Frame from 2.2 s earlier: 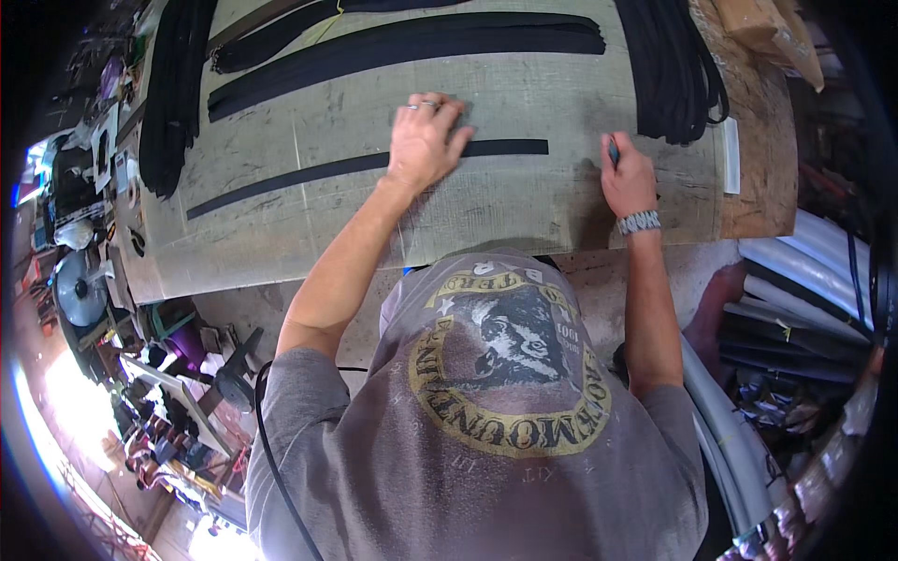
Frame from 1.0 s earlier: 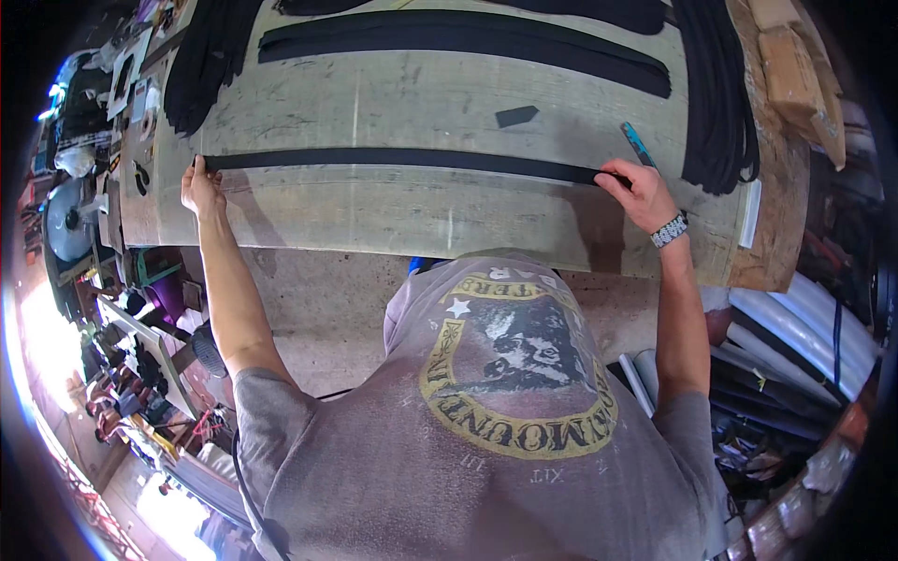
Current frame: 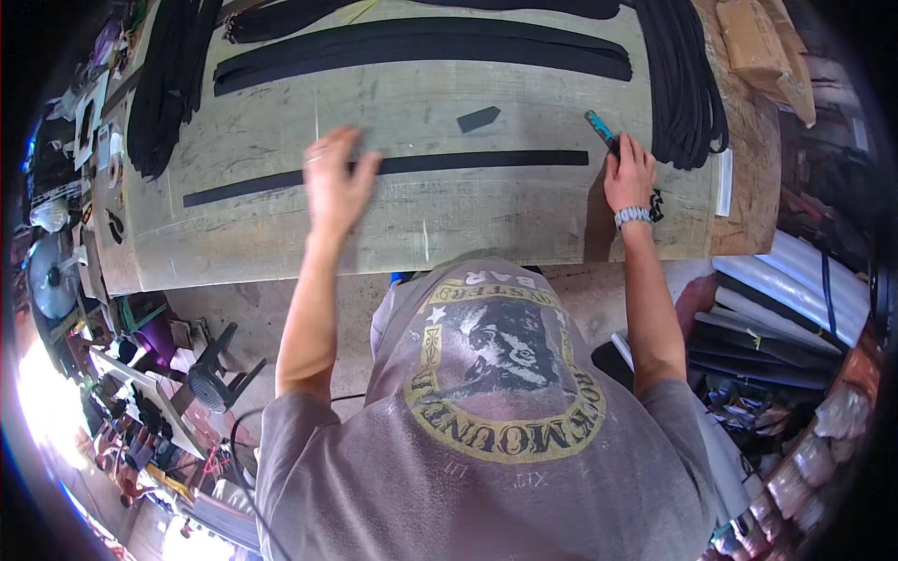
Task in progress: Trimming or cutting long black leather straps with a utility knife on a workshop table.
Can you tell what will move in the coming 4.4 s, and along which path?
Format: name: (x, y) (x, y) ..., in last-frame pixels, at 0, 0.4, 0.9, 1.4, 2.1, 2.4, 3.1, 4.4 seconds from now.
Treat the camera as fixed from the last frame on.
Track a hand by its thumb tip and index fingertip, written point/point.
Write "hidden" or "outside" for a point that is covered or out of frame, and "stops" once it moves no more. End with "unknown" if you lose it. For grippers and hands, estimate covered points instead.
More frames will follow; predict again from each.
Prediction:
teal utility knife: (603, 132) (603, 131) (682, 194) (602, 210) (596, 207) (596, 208) (598, 206) hidden
small gray pointed template: (478, 119) (488, 116) (570, 150) (573, 163) stops
left hand: (370, 156)/(352, 132) (483, 128)/(481, 107) (558, 160)/(559, 142) (559, 168)/(560, 146) (557, 170)/(561, 149) (557, 170)/(562, 149) (558, 170)/(562, 150) (562, 186)/(574, 160)
right hand: (613, 157)/(622, 135) (609, 145)/(615, 138) (651, 175)/(648, 171) (594, 217)/(587, 175) (590, 214)/(584, 170) (590, 214)/(583, 170) (593, 213)/(583, 167) (615, 176)/(603, 145)

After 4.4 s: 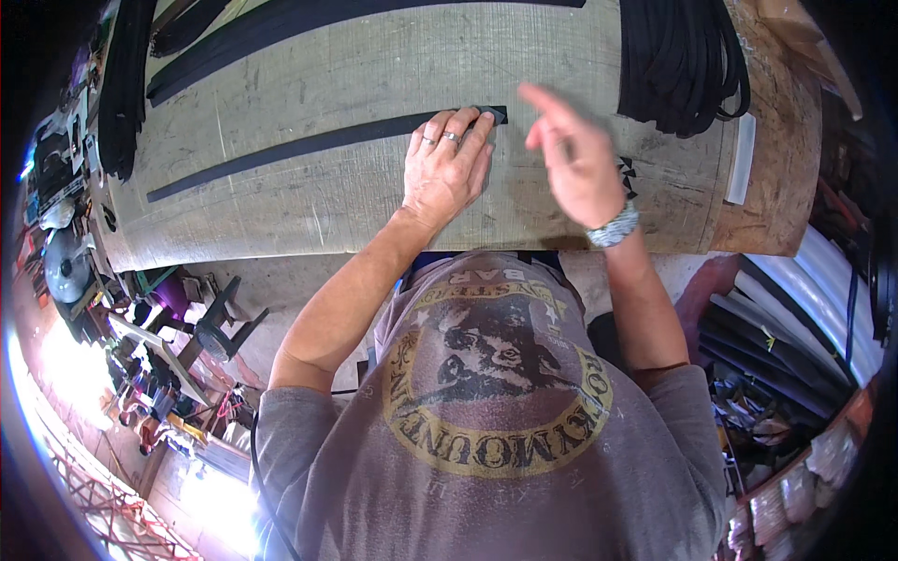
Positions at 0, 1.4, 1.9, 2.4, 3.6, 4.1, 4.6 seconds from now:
teal utility knife: hidden (558, 133) (559, 136) (560, 140) (508, 191) (499, 182) (490, 183)
right hand: (541, 136)/(524, 95) (540, 141)/(531, 121) (528, 138)/(527, 125) (537, 142)/(530, 126) (511, 150)/(516, 141) (504, 150)/(506, 140) (498, 153)/(501, 154)

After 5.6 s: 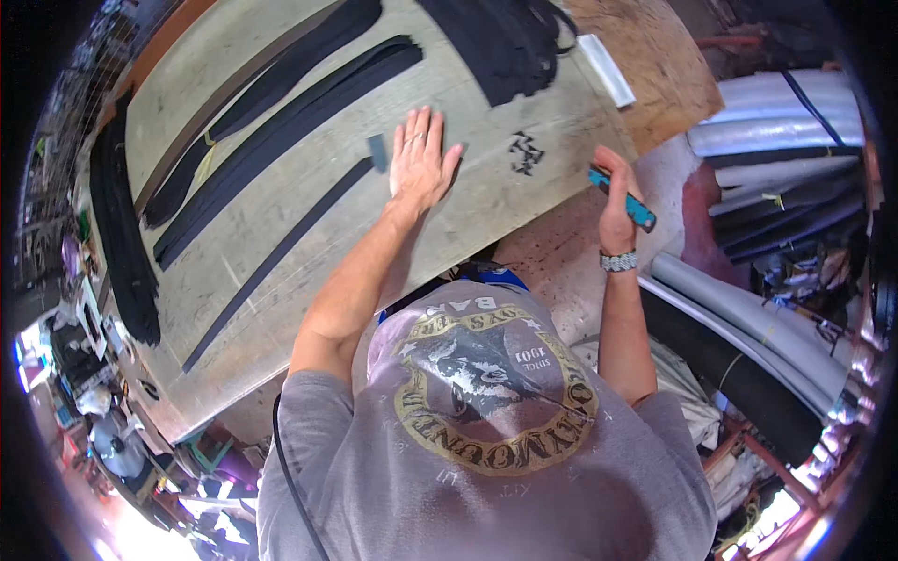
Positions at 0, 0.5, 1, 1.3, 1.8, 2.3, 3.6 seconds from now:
long black leather strap: (274, 257) (274, 257) (269, 262) (282, 281) (258, 319) (268, 183) hidden
teal utility knife: (624, 201) (686, 191) (490, 174) (441, 179) (451, 175) stops
small pile of black leather scraps: (526, 153) (531, 130) (537, 148) stops
left hand: (463, 154)/(446, 117) (554, 154)/(548, 137) (362, 177)/(346, 163) (345, 199)/(332, 196) (359, 199)/(366, 187) (200, 282)/(200, 295) (210, 274)/(195, 272)
right hand: (626, 169)/(598, 165) (669, 177)/(667, 204) (505, 185)/(501, 167) (460, 186)/(453, 167) (386, 144)/(389, 144) (471, 60)/(478, 68) (466, 49)/(469, 43)

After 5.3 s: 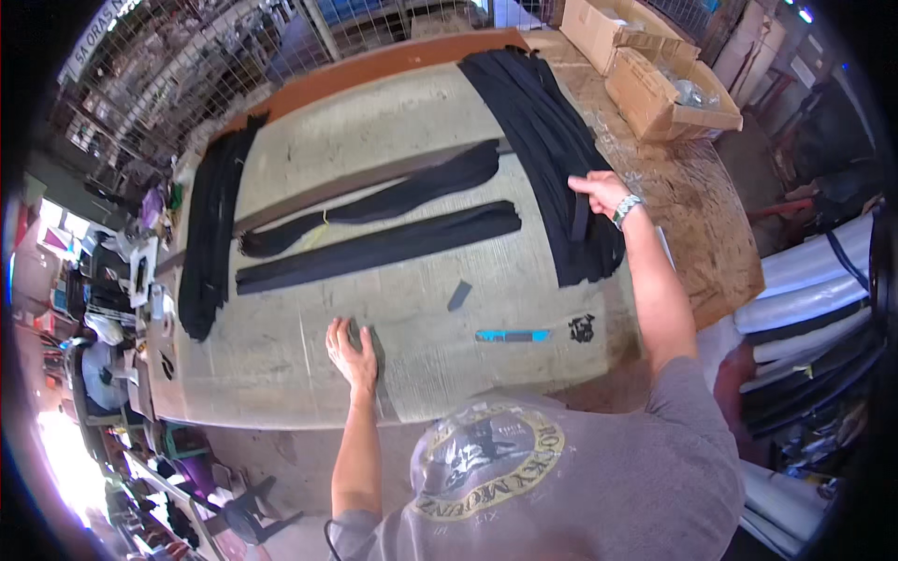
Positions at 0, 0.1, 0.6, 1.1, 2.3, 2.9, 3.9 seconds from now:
long black leather strap: (579, 217) (570, 214) (463, 278) (340, 349) (328, 346) stops
left hand: (369, 330)/(351, 319) (416, 321)/(403, 308) (400, 301)/(418, 310) (231, 365)/(234, 375) (296, 356)/(278, 344) (414, 276)/(412, 265) (341, 507)/(341, 500)
right hand: (574, 188)/(585, 186) (579, 174)/(576, 181) (522, 249)/(508, 248) (509, 305)/(505, 308) (516, 341)/(517, 322) (514, 325)/(515, 314) (419, 384)/(420, 362)

